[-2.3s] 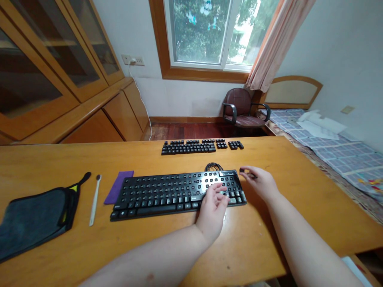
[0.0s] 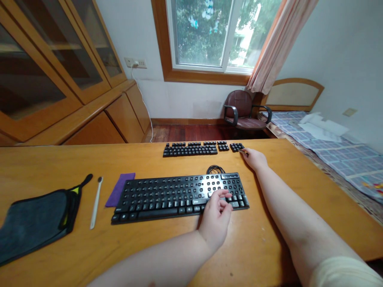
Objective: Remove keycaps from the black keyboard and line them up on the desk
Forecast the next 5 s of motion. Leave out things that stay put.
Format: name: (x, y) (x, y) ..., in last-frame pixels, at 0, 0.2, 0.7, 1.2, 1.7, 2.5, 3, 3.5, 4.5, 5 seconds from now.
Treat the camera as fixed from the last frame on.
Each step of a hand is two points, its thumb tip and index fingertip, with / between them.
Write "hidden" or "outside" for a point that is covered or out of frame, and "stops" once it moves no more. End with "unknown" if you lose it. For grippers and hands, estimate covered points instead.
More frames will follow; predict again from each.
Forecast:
wire keycap puller with black handle: (244, 151) (243, 150) (243, 149) (260, 141) (242, 138) (243, 142) (243, 142) (243, 139) (250, 144) (247, 144)
right hand: (242, 153)/(242, 151) (242, 152)/(242, 151) (242, 151)/(242, 151) (261, 145)/(256, 143) (247, 141)/(244, 137) (243, 143)/(242, 143) (243, 144)/(242, 143) (247, 141)/(247, 140) (255, 145)/(252, 145) (254, 145)/(251, 145)

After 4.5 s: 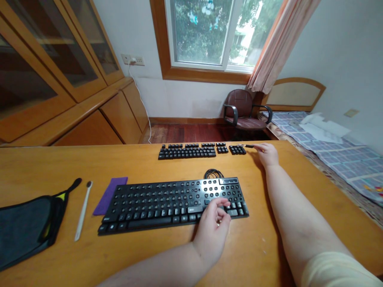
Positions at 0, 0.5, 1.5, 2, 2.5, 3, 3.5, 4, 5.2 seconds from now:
wire keycap puller with black handle: (250, 146) (247, 146) (246, 143) (240, 144) (241, 144) (241, 144) (241, 143) (242, 144) (228, 160)
left hand: (227, 215)/(228, 203) (227, 214)/(228, 203) (227, 217)/(228, 204) (227, 217)/(228, 204) (226, 216)/(227, 204) (227, 217)/(228, 204) (227, 217)/(228, 204) (227, 217)/(228, 204) (223, 206)/(216, 191)
right hand: (255, 147)/(252, 147) (254, 147)/(251, 147) (252, 144)/(250, 143) (244, 144)/(243, 144) (243, 145)/(243, 144) (243, 145)/(243, 144) (245, 144)/(244, 143) (244, 144)/(243, 143) (231, 158)/(228, 158)

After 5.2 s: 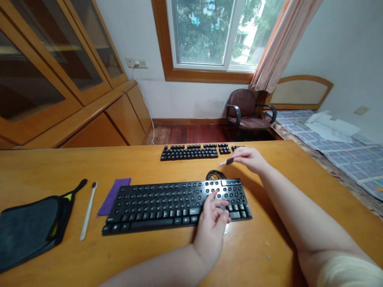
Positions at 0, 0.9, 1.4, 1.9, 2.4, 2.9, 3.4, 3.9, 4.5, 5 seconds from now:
wire keycap puller with black handle: (230, 161) (219, 208) (220, 208) (221, 208) (221, 208) (221, 207) (222, 218) (238, 149) (236, 153) (234, 153)
left hand: (225, 208)/(218, 193) (211, 202)/(219, 203) (214, 202)/(221, 204) (215, 203)/(221, 204) (215, 203)/(222, 204) (216, 202)/(222, 204) (215, 205)/(221, 209) (213, 205)/(218, 201) stops
right hand: (232, 159)/(230, 159) (253, 130)/(242, 141) (243, 137)/(234, 146) (243, 136)/(235, 146) (240, 138)/(232, 146) (248, 135)/(241, 139) (238, 246)/(237, 237) (240, 156)/(241, 161) (238, 162)/(238, 164) (238, 162)/(238, 165)

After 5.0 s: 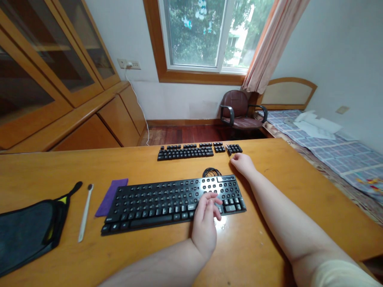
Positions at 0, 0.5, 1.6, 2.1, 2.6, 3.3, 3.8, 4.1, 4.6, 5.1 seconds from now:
wire keycap puller with black handle: (229, 151) (229, 152) (262, 143) (212, 206) (264, 186) (248, 180) (243, 180) (243, 178) (240, 178) (239, 184)
black keyboard: (175, 203) (175, 203) (175, 203) (175, 203) (175, 203) (168, 201) stops
left hand: (210, 199)/(217, 197) (211, 199)/(217, 197) (218, 203)/(220, 198) (216, 207)/(223, 217) (239, 233)/(243, 211) (223, 214)/(229, 200) (236, 225)/(238, 204) (236, 225)/(238, 204) unknown
right hand: (232, 160)/(233, 162) (233, 160)/(233, 162) (253, 159)/(251, 162) (222, 220)/(224, 223) (262, 182)/(254, 183) (242, 179)/(243, 184) (238, 178)/(241, 186) (237, 177)/(239, 185) (235, 178)/(238, 187) (232, 186)/(236, 191)

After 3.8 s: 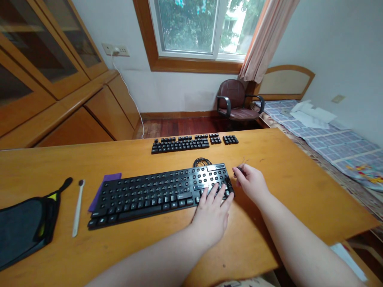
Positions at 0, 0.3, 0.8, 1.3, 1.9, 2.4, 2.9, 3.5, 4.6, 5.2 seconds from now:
wire keycap puller with black handle: (238, 170) (238, 168) (235, 169) (234, 174) (235, 172) (235, 172) (235, 174) (236, 173) (239, 179) (250, 163)
black keycap: hidden hidden (229, 182) (229, 182) (228, 182) (228, 182) (229, 183) (229, 183) (230, 185) (242, 168)
right hand: (234, 168)/(236, 176) (232, 167)/(235, 175) (230, 169)/(234, 177) (228, 176)/(231, 181) (230, 173)/(231, 179) (230, 173)/(231, 180) (230, 174)/(230, 180) (231, 174)/(231, 180) (231, 188)/(234, 187) (244, 164)/(245, 166)

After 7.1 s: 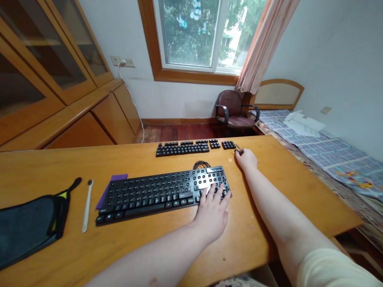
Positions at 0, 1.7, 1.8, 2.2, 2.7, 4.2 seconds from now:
wire keycap puller with black handle: (239, 150) (247, 168) (242, 173) (232, 175) (231, 182) (235, 181)
left hand: (230, 212)/(231, 193) (230, 212)/(228, 191) (230, 212)/(228, 191) (230, 212)/(228, 192) (230, 212)/(228, 193) (222, 199)/(220, 187)
right hand: (236, 151)/(239, 155) (246, 165)/(240, 168) (234, 171)/(233, 175) (225, 178)/(229, 185) (224, 185)/(222, 187) (228, 183)/(224, 186)

